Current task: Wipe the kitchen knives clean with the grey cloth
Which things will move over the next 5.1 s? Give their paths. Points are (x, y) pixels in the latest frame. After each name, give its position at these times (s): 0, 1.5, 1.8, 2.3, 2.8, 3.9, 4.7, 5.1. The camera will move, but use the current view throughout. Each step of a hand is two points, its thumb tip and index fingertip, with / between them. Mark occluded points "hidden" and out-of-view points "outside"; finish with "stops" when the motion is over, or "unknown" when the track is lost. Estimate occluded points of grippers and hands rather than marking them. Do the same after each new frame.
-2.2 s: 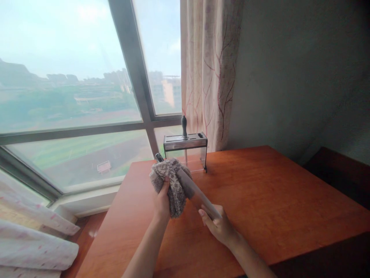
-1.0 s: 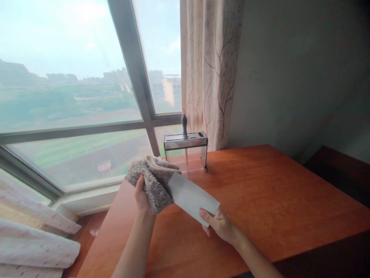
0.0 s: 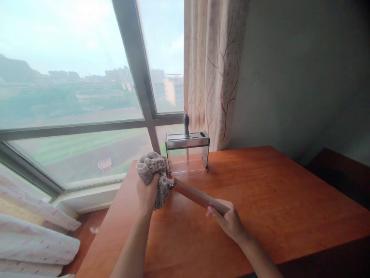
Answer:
grey cloth: (156, 176) (148, 170) (167, 174) (166, 173) (161, 174) (160, 183) (172, 190) (177, 193)
cleaver with black handle: (186, 190) (187, 189) (190, 192) (189, 196) (191, 192) (187, 185) (182, 184) (179, 173)
left hand: (158, 173)/(156, 172) (147, 174)/(146, 168) (164, 175)/(165, 171) (169, 177)/(167, 172) (156, 175)/(159, 170) (154, 174)/(164, 168) (165, 177)/(170, 177) (173, 179)/(181, 180)
right hand: (211, 207)/(210, 217) (210, 210)/(209, 219) (205, 210)/(207, 221) (204, 213)/(203, 218) (206, 209)/(205, 216) (205, 202)/(200, 221) (197, 212)/(191, 224) (193, 204)/(193, 221)

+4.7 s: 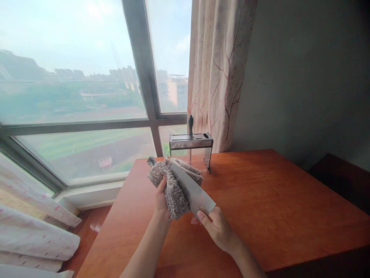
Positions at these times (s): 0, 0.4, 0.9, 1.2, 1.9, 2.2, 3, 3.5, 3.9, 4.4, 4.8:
grey cloth: (175, 190) (180, 193) (173, 189) (178, 190) (189, 192) (191, 192) (193, 196) (187, 196) (191, 198) (186, 192) (183, 192)
cleaver with black handle: (185, 184) (183, 174) (181, 178) (179, 166) (193, 165) (196, 163) (200, 155) (208, 154) (208, 152) (183, 111) (175, 113)
left hand: (168, 176)/(173, 177) (177, 179)/(184, 180) (168, 176)/(175, 176) unknown
right hand: (201, 212)/(194, 225) (196, 204)/(196, 221) (198, 209)/(203, 233) (191, 200)/(193, 215) (195, 149)/(198, 135) (184, 137)/(189, 118) (189, 123)/(195, 110) (204, 116)/(211, 113) (196, 114)/(200, 106) (160, 78)/(164, 62) (147, 85)/(149, 66)

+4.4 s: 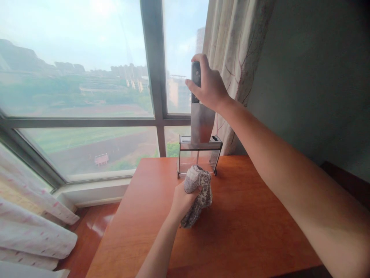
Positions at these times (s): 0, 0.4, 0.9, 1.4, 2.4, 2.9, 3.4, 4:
cleaver with black handle: (201, 112) (191, 113) (195, 116) (197, 127) (188, 149) (189, 149) stops
left hand: (200, 188)/(198, 186) (197, 185)/(195, 183) (198, 186)/(196, 184) (198, 186)/(195, 185) (199, 185)/(196, 183) (196, 182)/(193, 178) (185, 180)/(194, 177) (192, 190)/(202, 183)
right hand: (186, 78)/(190, 63) (171, 85)/(175, 66) (185, 84)/(191, 70) (195, 101)/(201, 91) (181, 129)/(185, 117) (183, 130)/(187, 115) (201, 153)/(199, 148) (209, 165)/(212, 166)

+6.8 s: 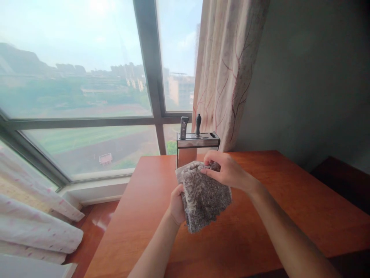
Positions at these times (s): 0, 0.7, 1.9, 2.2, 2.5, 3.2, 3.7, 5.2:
grey cloth: (203, 195) (203, 192) (205, 192) (201, 187) (198, 185) (197, 187) (197, 184) (185, 176)
honing steel with black handle: (198, 136) (198, 136) (198, 136) (198, 136) (196, 135) (207, 91) (222, 134) (191, 190)
left hand: (191, 186)/(198, 182) (188, 187)/(192, 186) (188, 191)/(198, 181) (186, 187)/(198, 179) (186, 186)/(194, 177) (187, 186)/(193, 178) (186, 186)/(193, 178) (181, 179)/(183, 173)
right hand: (203, 170)/(206, 168) (202, 161)/(197, 157) (201, 152)/(199, 152) (199, 125)/(203, 117) (193, 123)/(195, 115) (211, 58)/(219, 52) (247, 115)/(251, 111) (210, 200)/(204, 202)

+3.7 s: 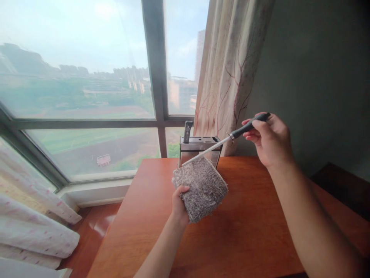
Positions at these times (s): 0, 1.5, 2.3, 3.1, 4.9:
grey cloth: (201, 188) (189, 179) (175, 180) (183, 177) (184, 182)
honing steel with black handle: (228, 139) (195, 193) (193, 202) (200, 196) (198, 199)
left hand: (190, 189)/(196, 181) (185, 182)/(187, 176) (171, 176)/(180, 173) (173, 176)/(179, 168) (183, 178)/(187, 178)
right hand: (252, 122)/(255, 118) (213, 203)/(207, 206) (211, 211)/(204, 220) (220, 209)/(212, 208) (212, 216)/(205, 209)

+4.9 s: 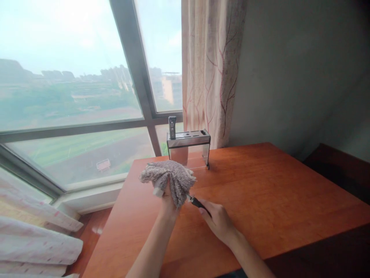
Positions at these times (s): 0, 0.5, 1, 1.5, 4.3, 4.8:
grey cloth: (171, 180) (171, 180) (180, 181) (168, 180) (158, 177) (153, 177)
honing steel with black handle: (186, 195) (188, 196) (193, 197) (185, 193) (190, 189) (196, 188)
left hand: (168, 175)/(173, 175) (170, 175)/(175, 175) (180, 177)/(177, 174) (166, 174)/(171, 174) (160, 171)/(160, 167) (154, 172)/(158, 169)
right hand: (201, 210)/(194, 203) (203, 208)/(196, 206) (204, 210)/(199, 202) (205, 211)/(201, 208) (216, 203)/(212, 195) (228, 189)/(220, 194)

